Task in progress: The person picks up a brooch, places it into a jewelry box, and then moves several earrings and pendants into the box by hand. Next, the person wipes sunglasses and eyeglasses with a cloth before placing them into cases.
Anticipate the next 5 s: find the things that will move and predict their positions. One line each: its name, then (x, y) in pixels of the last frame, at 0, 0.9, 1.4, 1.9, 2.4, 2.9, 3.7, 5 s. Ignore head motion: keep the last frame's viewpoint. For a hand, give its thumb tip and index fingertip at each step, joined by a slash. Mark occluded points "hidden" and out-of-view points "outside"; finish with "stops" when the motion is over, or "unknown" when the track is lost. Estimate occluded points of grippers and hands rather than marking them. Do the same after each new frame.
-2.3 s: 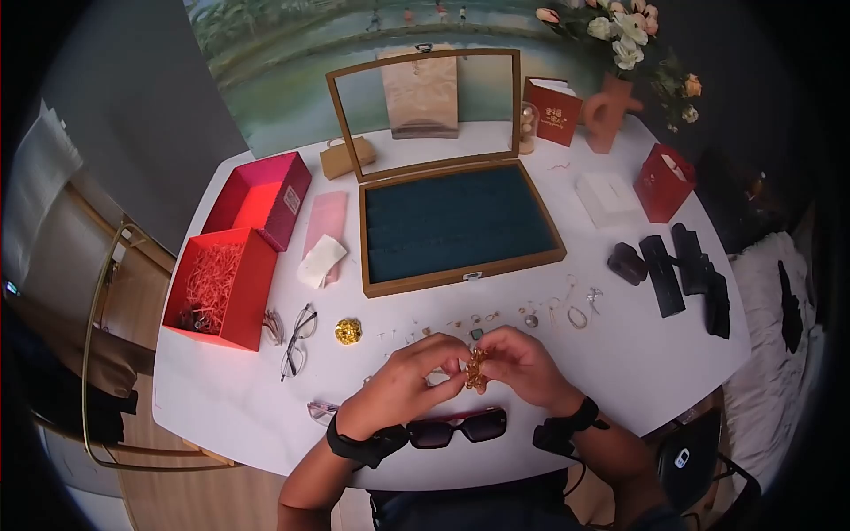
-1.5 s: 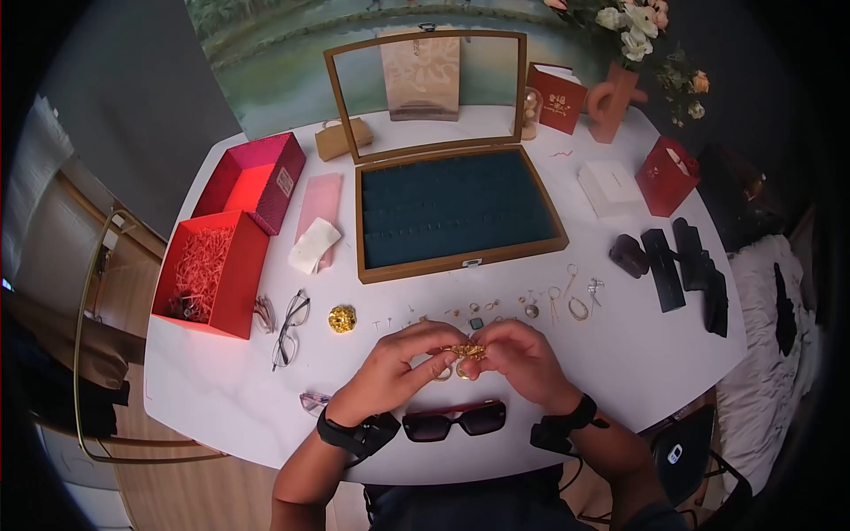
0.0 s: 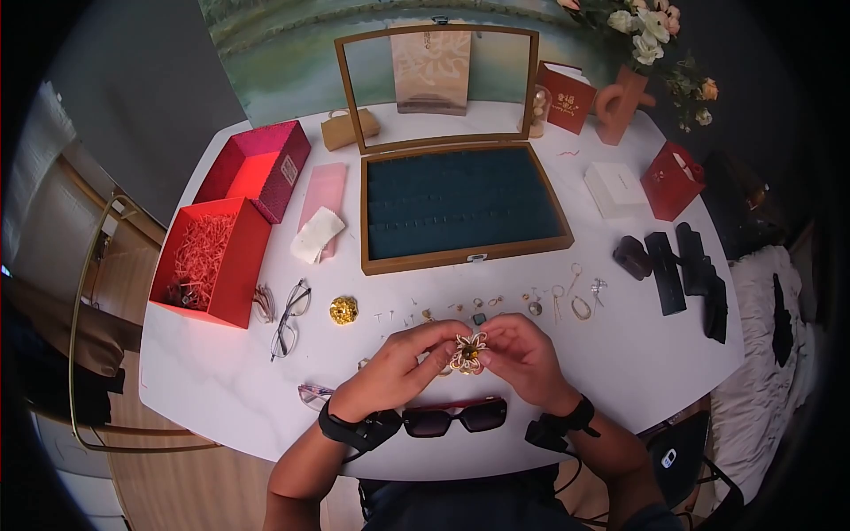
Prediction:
left hand: (453, 348)/(467, 335) (440, 356)/(467, 337) (436, 353)/(467, 337) (446, 363)/(473, 343) (466, 370)/(476, 345) stops

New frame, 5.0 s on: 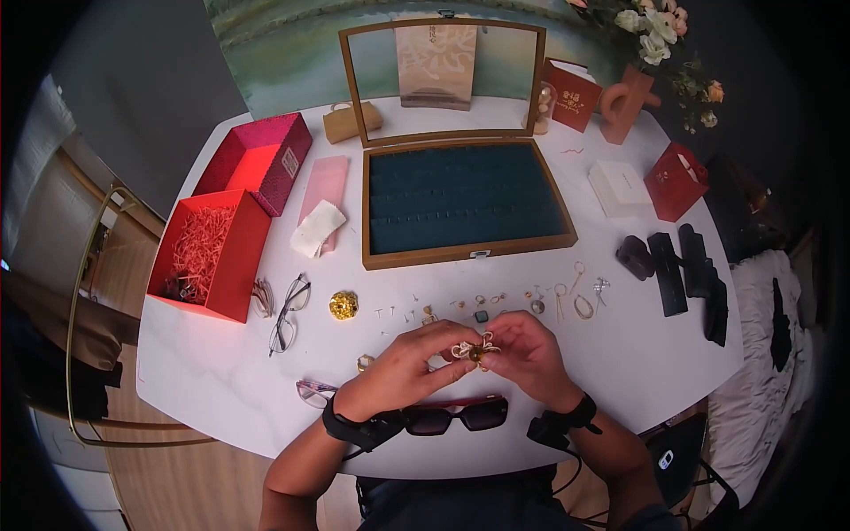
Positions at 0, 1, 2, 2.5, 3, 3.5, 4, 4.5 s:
openwork flower brooch with amber stone: (475, 350) (475, 351) (473, 361) (436, 358) (403, 240) (398, 224) (367, 231) (373, 232)
left hand: (470, 366)/(480, 340) (470, 367)/(478, 337) (455, 362)/(459, 363) (410, 366)/(419, 346) (263, 283)/(264, 273) (264, 282)/(266, 274) (270, 281)/(272, 276) (273, 280)/(276, 279)
right hand: (488, 360)/(486, 329) (497, 347)/(488, 325) (488, 373)/(486, 337) (436, 380)/(433, 354) (387, 234)/(390, 231) (378, 219)/(384, 216) (352, 253)/(348, 232) (352, 312)/(338, 303)

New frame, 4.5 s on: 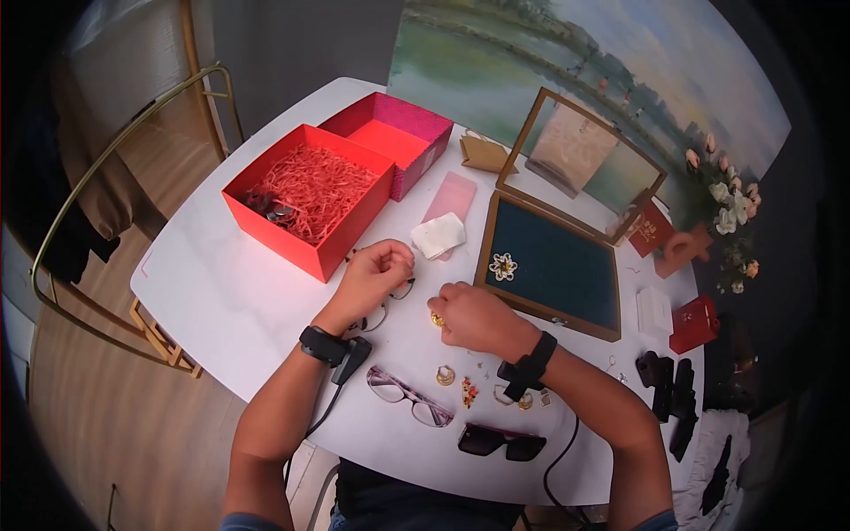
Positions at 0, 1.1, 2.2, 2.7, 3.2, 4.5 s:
round shiny gold brooch: (437, 317) (453, 315) (523, 269) stops
right hand: (451, 324)/(439, 309) (459, 299)/(442, 304) (530, 274)/(526, 257) (532, 272)/(529, 261) (530, 275)/(523, 264) (513, 276)/(516, 252)

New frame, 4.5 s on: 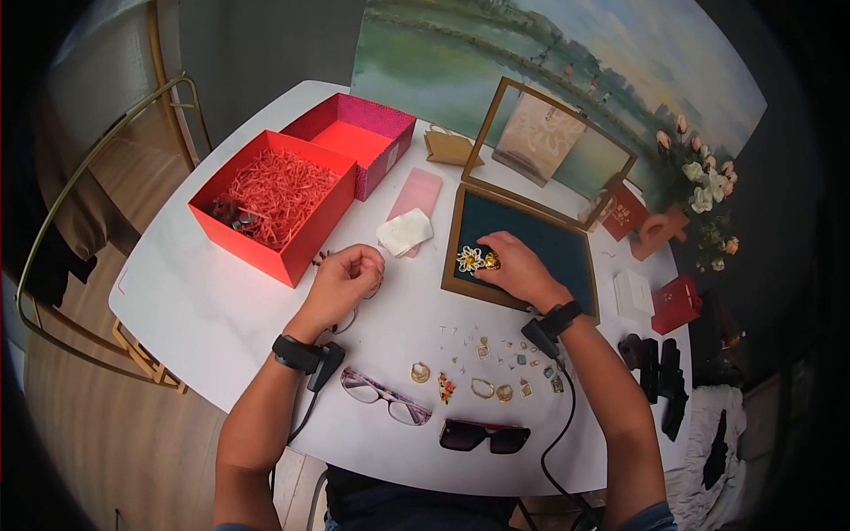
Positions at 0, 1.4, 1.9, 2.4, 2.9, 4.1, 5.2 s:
red-orange and gold brooch: (446, 388) (446, 388) (446, 388) (442, 395) (476, 336) (516, 267) (516, 267)
right hand: (482, 268)/(483, 244) (516, 447)/(452, 434) (511, 421)/(472, 415) (455, 393)/(449, 389) (482, 339)/(468, 331) (522, 269)/(517, 262) (518, 267)/(512, 249)

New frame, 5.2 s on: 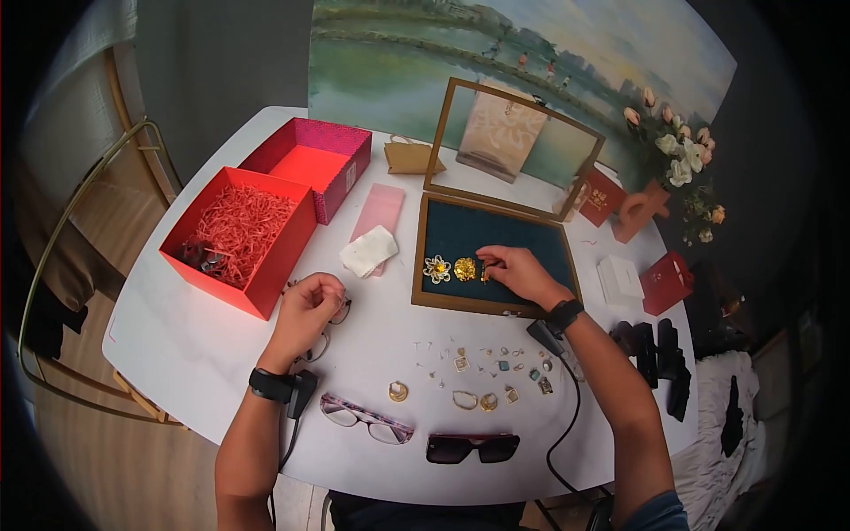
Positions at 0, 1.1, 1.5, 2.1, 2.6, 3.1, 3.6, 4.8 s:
gold crescent hoop earring: (398, 392) (398, 392) (398, 392) (398, 392) (398, 392) (397, 395) (414, 393) (509, 278)
right hand: (489, 271)/(481, 253) (484, 282)/(484, 261) (484, 285)/(493, 270) (488, 267)/(489, 259) (493, 268)/(491, 252) (406, 405)/(404, 393) (419, 401)/(414, 389) (511, 287)/(506, 265)

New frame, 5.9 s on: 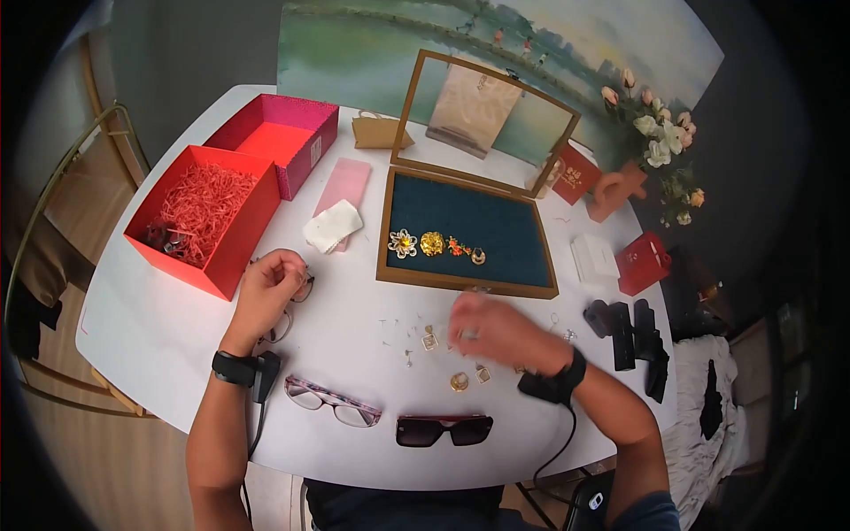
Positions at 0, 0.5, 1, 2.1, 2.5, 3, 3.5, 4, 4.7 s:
small round gold earring: (460, 381) (460, 381) (460, 381) (460, 382) (473, 370) (468, 384) (462, 368) (516, 261) (509, 259)
right hand: (460, 344)/(459, 339) (494, 268)/(499, 252) (493, 275)/(499, 255) (465, 394)/(463, 376) (469, 380)/(466, 372) (473, 393)/(479, 383) (472, 379)/(474, 376) (528, 269)/(525, 265) (516, 266)/(510, 248)

